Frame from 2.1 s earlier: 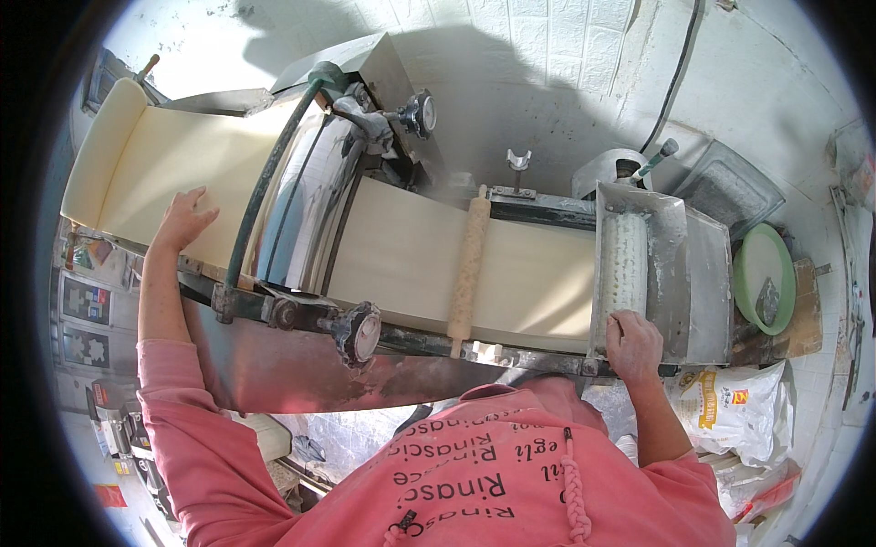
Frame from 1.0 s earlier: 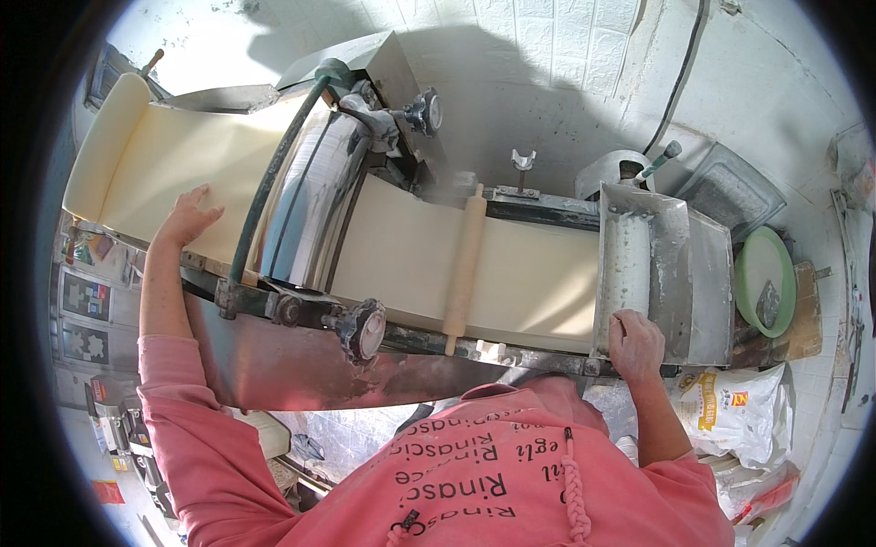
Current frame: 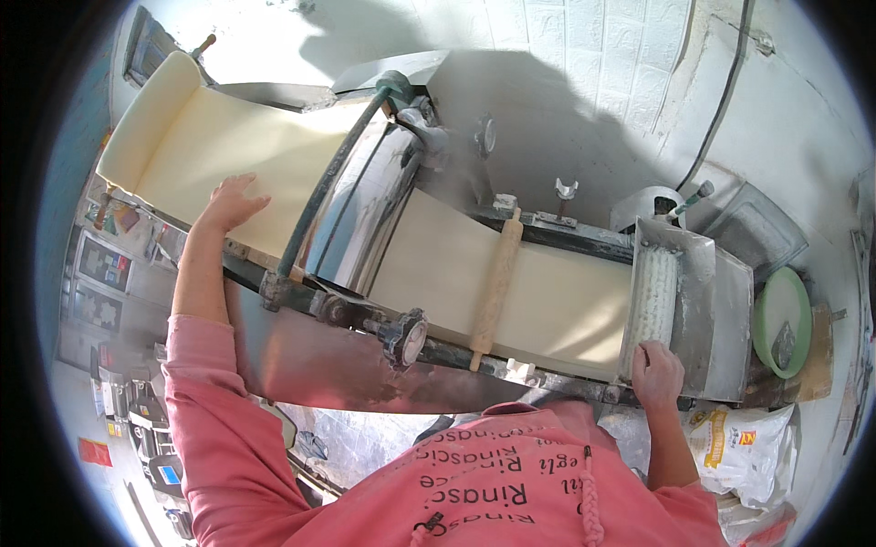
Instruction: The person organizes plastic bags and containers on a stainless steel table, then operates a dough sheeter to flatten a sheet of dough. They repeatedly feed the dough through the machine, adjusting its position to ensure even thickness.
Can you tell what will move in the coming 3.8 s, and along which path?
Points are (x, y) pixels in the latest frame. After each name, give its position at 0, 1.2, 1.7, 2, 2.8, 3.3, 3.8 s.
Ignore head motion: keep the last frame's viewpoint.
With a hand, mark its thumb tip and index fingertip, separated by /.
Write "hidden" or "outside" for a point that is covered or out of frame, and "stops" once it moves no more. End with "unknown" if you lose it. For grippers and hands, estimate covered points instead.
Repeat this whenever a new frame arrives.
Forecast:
long pale dough sheet: (233, 153) (235, 156) (232, 155) (229, 156) (230, 156) (233, 153) (241, 177)
right hand: (641, 351)/(642, 348) (641, 350)/(641, 350) (640, 352)/(640, 349) (639, 352)/(640, 349) (640, 351)/(641, 348) (608, 317)/(607, 311) (530, 268)/(535, 263)

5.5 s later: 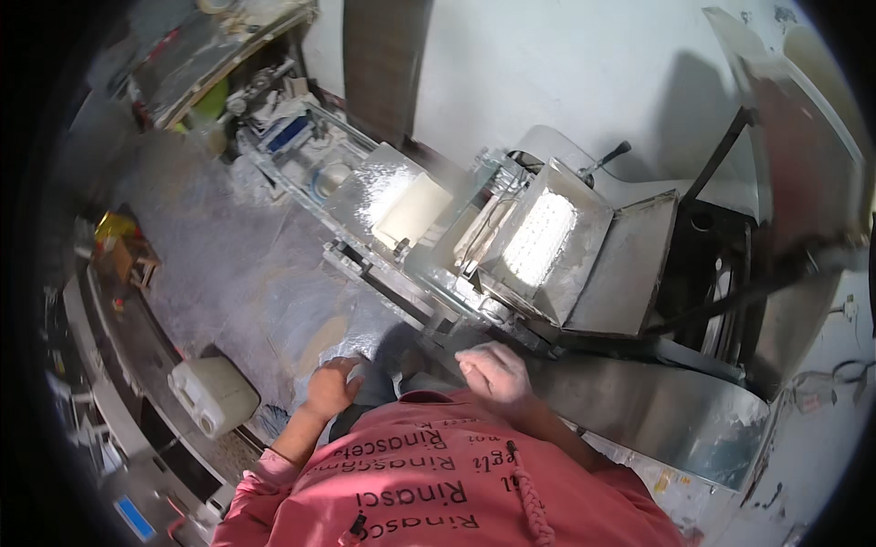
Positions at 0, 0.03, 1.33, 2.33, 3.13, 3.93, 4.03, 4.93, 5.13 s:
left hand: (363, 385)/(360, 365) (363, 378)/(360, 359) (379, 292)/(400, 281) (409, 347)/(417, 343) (439, 306)/(446, 293) (424, 306)/(435, 293) (430, 302)/(440, 290) (410, 307)/(421, 295) (407, 306)/(417, 293)

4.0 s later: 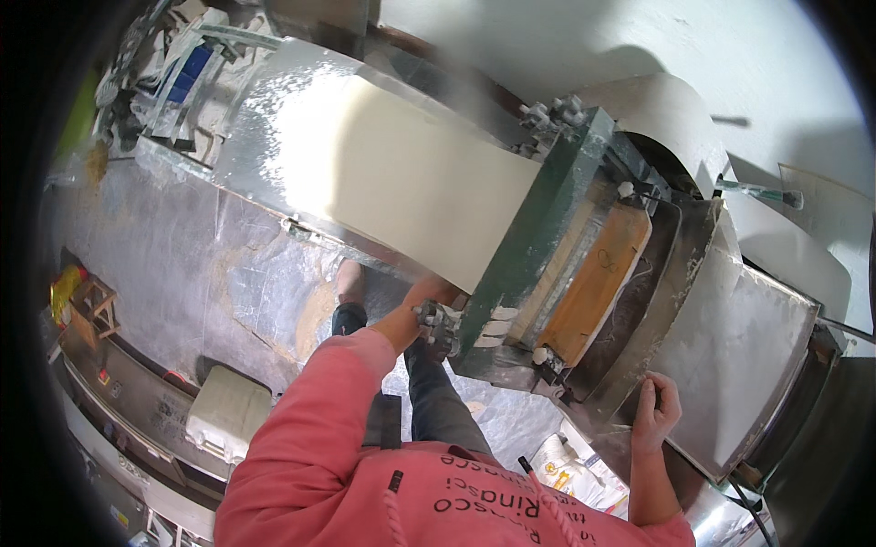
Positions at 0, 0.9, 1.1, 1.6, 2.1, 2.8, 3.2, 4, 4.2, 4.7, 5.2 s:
long pale dough sheet: (408, 178) (408, 178) (408, 178) (408, 178) (408, 178) (387, 141) (412, 140) (412, 154) (838, 426) stops
left hand: (456, 297)/(466, 276) (426, 296)/(436, 276) (421, 298)/(431, 275) (374, 302)/(367, 302) (367, 194)/(362, 167) (366, 149)/(365, 120) (418, 166)/(431, 139) (415, 205)/(409, 164) (386, 231)/(378, 187) (344, 236)/(314, 200) (349, 300)/(339, 268)

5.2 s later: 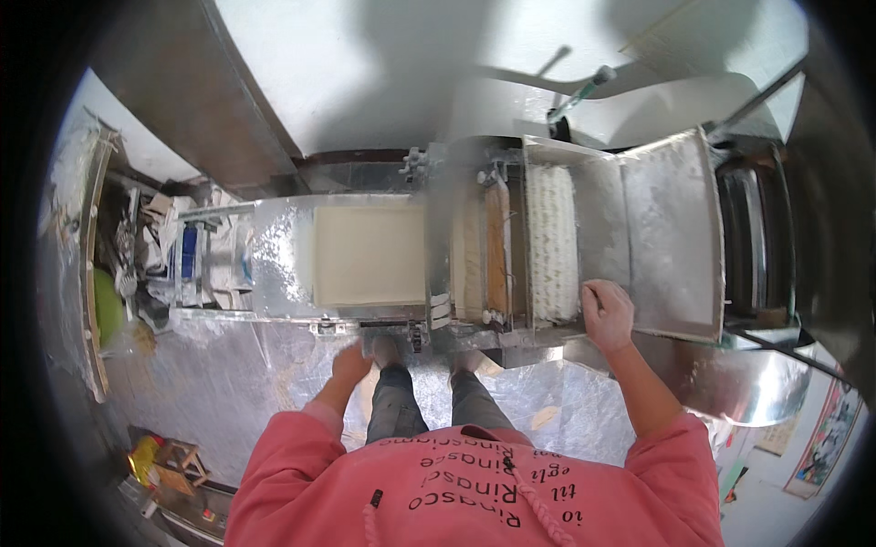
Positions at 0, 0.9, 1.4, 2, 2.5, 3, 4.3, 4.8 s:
long pale dough sheet: (370, 254) (370, 254) (370, 254) (370, 254) (370, 254) (370, 254) (234, 57) (216, 51)
left hand: (373, 358)/(358, 340) (485, 417)/(484, 391) (727, 404)/(763, 396) (751, 392)/(774, 403) (760, 424)/(772, 415) (828, 314)/(834, 298) (755, 254)/(769, 189) (752, 259)/(762, 196)
right hand: (589, 292)/(589, 289) (548, 448)/(546, 446) (546, 473)/(548, 473) (614, 435)/(611, 429) (683, 362)/(678, 360) (766, 277)/(765, 274) (749, 268)/(748, 267) (750, 268)/(748, 268)

